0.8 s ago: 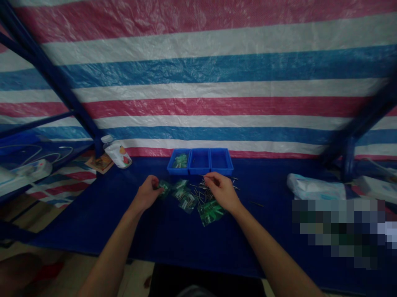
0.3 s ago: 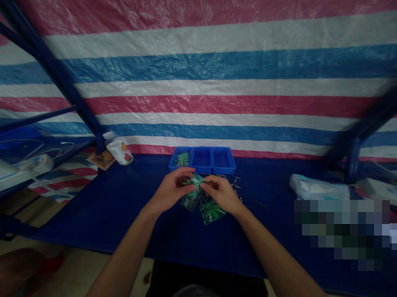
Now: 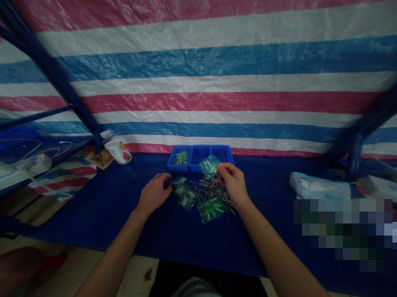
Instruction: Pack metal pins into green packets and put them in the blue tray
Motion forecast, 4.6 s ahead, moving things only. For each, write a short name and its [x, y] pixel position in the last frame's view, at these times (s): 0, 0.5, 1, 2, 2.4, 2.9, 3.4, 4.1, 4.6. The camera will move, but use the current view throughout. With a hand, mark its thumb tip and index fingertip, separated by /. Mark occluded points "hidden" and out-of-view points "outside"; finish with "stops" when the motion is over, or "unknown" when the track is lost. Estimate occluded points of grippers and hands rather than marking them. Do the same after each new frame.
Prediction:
small green plastic packet: [210, 166] [217, 161] [204, 173] [200, 174] [201, 175] [201, 174] [200, 176] [193, 179] [189, 176]
left hand: [169, 183]/[171, 177] [178, 184]/[180, 178] [204, 169]/[204, 170] [201, 176]/[200, 178] [201, 177]/[200, 180] [200, 177]/[195, 182] [201, 179]/[199, 179] [192, 184]/[189, 182] [191, 176]/[188, 176]
right hand: [216, 165]/[216, 169] [224, 161]/[224, 166] [209, 171]/[209, 174] [203, 179]/[209, 184] [203, 179]/[210, 186] [200, 181]/[202, 181] [201, 182]/[202, 183] [200, 181]/[199, 185] [202, 177]/[210, 186]

